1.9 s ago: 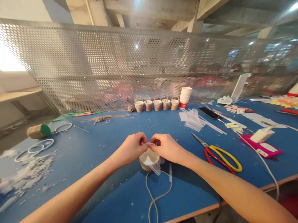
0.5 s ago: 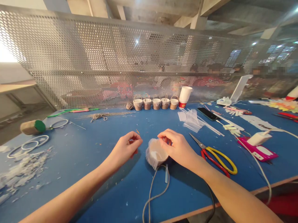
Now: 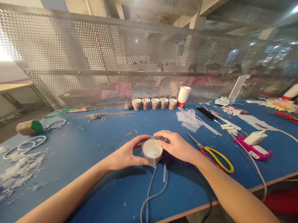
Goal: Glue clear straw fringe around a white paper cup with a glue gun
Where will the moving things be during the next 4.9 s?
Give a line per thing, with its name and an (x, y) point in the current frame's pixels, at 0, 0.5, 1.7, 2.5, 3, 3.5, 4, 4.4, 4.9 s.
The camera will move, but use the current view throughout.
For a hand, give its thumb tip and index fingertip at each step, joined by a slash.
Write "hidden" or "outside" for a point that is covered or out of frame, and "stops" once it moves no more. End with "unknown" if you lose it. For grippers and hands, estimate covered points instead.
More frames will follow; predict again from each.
twine-wrapped paper cup with fringe: (152, 152) (152, 151) (149, 143) (147, 141) (148, 141) (149, 140) (150, 139) (151, 140) (149, 144)
left hand: (148, 161)/(151, 138) (155, 161)/(150, 140) (151, 153)/(144, 133) (147, 152)/(137, 131) (146, 151)/(142, 138) (147, 154)/(141, 138) (144, 147)/(144, 150) (144, 143)/(143, 149) (144, 142)/(142, 148)
right hand: (158, 141)/(152, 139) (159, 146)/(156, 144) (156, 139)/(152, 133) (155, 144)/(150, 131) (156, 142)/(152, 127) (152, 146)/(152, 129) (151, 147)/(152, 131) (151, 148)/(152, 130) (152, 145)/(150, 135)

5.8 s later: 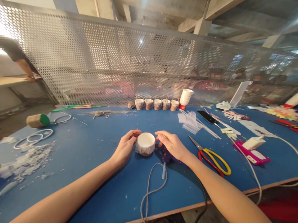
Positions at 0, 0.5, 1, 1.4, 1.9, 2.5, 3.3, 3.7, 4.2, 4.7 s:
twine-wrapped paper cup with fringe: (145, 144) (147, 143) (144, 133) (144, 134) (142, 135) (144, 140) (147, 142) (147, 151) (148, 155) (147, 157)
left hand: (137, 137)/(141, 133) (146, 147)/(148, 148) (139, 136)/(145, 134) (136, 135)/(141, 134) (139, 137)/(142, 136) (136, 139)/(143, 141) (150, 150)/(153, 148) (142, 135)/(143, 139) (146, 143)/(149, 147) (145, 145)/(150, 148)
right hand: (158, 136)/(153, 136) (164, 135)/(158, 134) (159, 135)/(155, 135) (158, 134)/(154, 135) (145, 137)/(143, 138) (150, 138)/(147, 137) (154, 142)/(156, 142) (156, 144)/(155, 145) (157, 146)/(154, 149) (157, 147)/(154, 150)

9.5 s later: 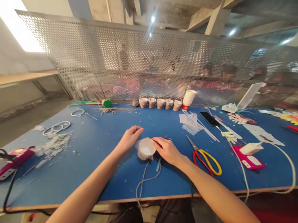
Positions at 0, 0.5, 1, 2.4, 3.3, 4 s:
twine-wrapped paper cup with fringe: (146, 149) (148, 151) (145, 150) (145, 151) (147, 135) (146, 131)
translucent pleated fringe strip: (191, 123) (191, 123) (191, 123) (191, 123) (189, 122) (184, 111)
left hand: (143, 128)/(143, 132) (149, 138)/(150, 140) (142, 141)/(146, 139) (146, 146)/(150, 145) (147, 132)/(147, 134) (149, 137)/(149, 125)
right hand: (154, 143)/(150, 142) (154, 143)/(150, 143) (156, 142)/(152, 142) (156, 146)/(152, 150) (189, 125)/(189, 122) (191, 102)/(191, 104)

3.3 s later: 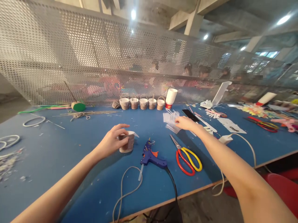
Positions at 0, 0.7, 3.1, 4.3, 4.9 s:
twine-wrapped paper cup with fringe: (127, 142) (126, 137) (110, 121) stops
translucent pleated fringe strip: (172, 121) (167, 111) (135, 106) (101, 143) (92, 143)
left hand: (127, 138)/(127, 140) (130, 143)/(130, 130) unknown
right hand: (172, 125)/(172, 122) (173, 102)/(173, 104) (179, 87)/(179, 79) (182, 147)/(179, 147) (155, 158)/(152, 152)

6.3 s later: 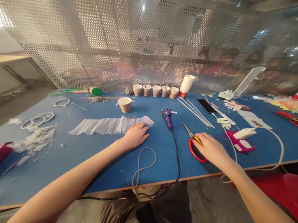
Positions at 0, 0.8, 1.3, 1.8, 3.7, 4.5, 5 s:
red and yellow scissors: (196, 143) (196, 143) (196, 143) (196, 143) hidden (194, 142) (210, 146)
loose length of gray twine: (143, 165) (148, 165) hidden hidden (100, 101) stops
left hand: (148, 134)/(149, 131) (145, 141)/(147, 139) (145, 145)/(145, 144) (144, 144)/(145, 144) (147, 159)/(145, 154) (151, 158)/(153, 149) (149, 156)/(151, 157)
right hand: (193, 139)/(191, 137) (153, 151)/(152, 155) unknown

